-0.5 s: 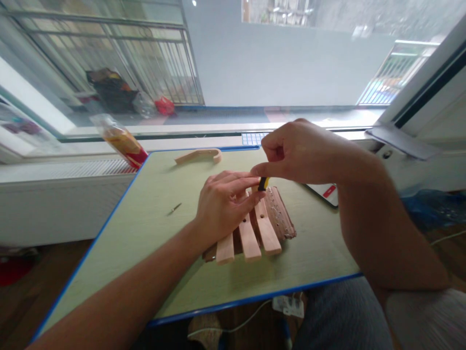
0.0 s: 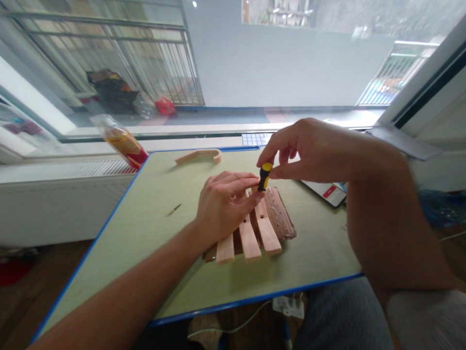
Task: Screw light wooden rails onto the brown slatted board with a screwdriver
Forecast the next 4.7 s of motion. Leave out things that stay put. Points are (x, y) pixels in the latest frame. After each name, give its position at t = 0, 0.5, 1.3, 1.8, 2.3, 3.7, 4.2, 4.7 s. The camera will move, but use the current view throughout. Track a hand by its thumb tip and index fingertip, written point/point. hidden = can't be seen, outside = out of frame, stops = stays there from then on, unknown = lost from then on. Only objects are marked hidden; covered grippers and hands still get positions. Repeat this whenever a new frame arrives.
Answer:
right hand: (274, 173)/(265, 174) (265, 177)/(274, 173) (271, 174)/(264, 176) (263, 176)/(274, 172) (259, 176)/(277, 171) (259, 175)/(277, 172) (271, 174)/(265, 174) (264, 177)/(273, 172)

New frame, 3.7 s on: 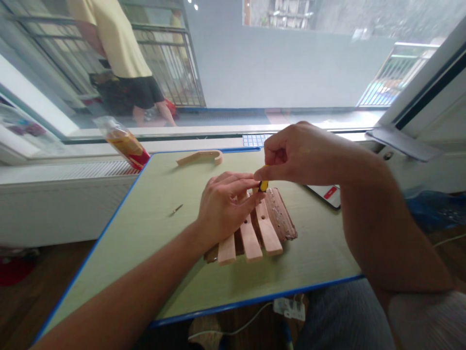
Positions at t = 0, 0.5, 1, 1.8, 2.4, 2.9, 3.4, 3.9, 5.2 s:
right hand: (258, 176)/(276, 173) (271, 175)/(264, 176) (263, 178)/(272, 173) (270, 177)/(262, 177) (264, 178)/(272, 173) (259, 176)/(284, 171) (267, 183)/(262, 172) (270, 177)/(264, 173) (267, 175)/(262, 173)

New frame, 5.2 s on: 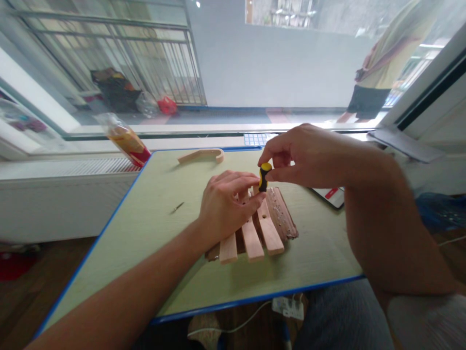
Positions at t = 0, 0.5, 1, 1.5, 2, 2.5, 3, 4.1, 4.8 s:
right hand: (271, 175)/(265, 172) (261, 179)/(274, 174) (268, 178)/(262, 178) (260, 179)/(271, 174) (268, 183)/(262, 175) (262, 179)/(274, 174) (266, 183)/(264, 175) (270, 179)/(261, 177) (262, 181)/(271, 173)

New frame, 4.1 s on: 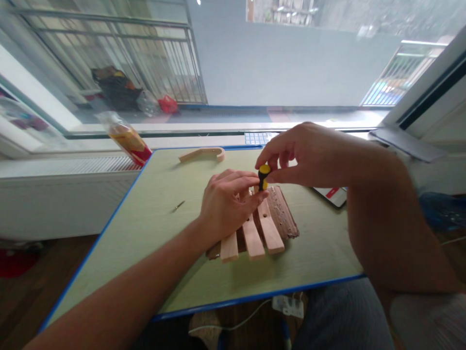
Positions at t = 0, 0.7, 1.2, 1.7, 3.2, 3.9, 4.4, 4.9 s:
yellow and black screwdriver: (263, 181) (263, 182) (264, 181) (265, 182) (290, 159) (293, 167) stops
small dark screw: (179, 205) (179, 205) (179, 205) (179, 205) (179, 205) (205, 206) (230, 207) hidden
left hand: (266, 193)/(263, 186) (266, 194)/(264, 186) (266, 194)/(262, 188) (267, 194)/(264, 187) (259, 196)/(259, 190) (185, 212)/(178, 212) (229, 213)/(228, 214) (267, 218)/(274, 221)
right hand: (271, 178)/(262, 175) (263, 179)/(272, 171) (269, 181)/(268, 176) (262, 179)/(280, 172) (283, 147)/(293, 157) (291, 156)/(297, 164) stops

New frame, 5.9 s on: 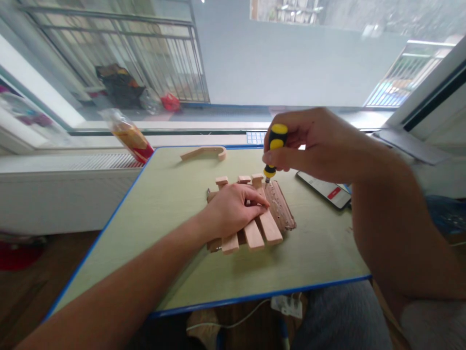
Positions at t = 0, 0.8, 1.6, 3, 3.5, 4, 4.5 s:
yellow and black screwdriver: (273, 158) (269, 183) stops
left hand: (266, 207)/(271, 208) (266, 210)/(266, 211) (264, 210)/(266, 212) (266, 202)/(272, 198) (270, 203)/(271, 191) (271, 200)/(271, 194) (269, 199)/(274, 190)
right hand: (265, 159)/(271, 158) (265, 187)/(269, 183) (262, 189)/(275, 187) (279, 182)/(261, 176) (263, 179)/(280, 173) (258, 181)/(289, 172) (276, 178)/(261, 174)

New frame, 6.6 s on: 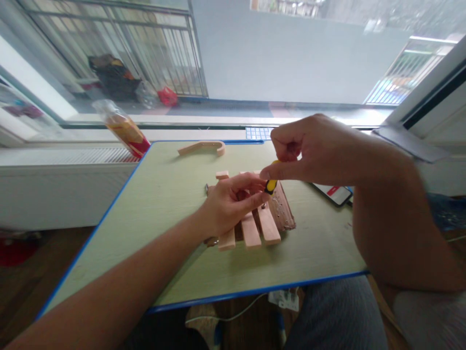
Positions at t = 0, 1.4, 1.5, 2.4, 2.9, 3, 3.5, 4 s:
right hand: (266, 175)/(296, 165) (266, 177)/(291, 169) (268, 180)/(284, 170) (271, 180)/(283, 174) (272, 182)/(277, 169) (276, 184)/(268, 171) (277, 177)/(274, 174) (267, 178)/(287, 172)

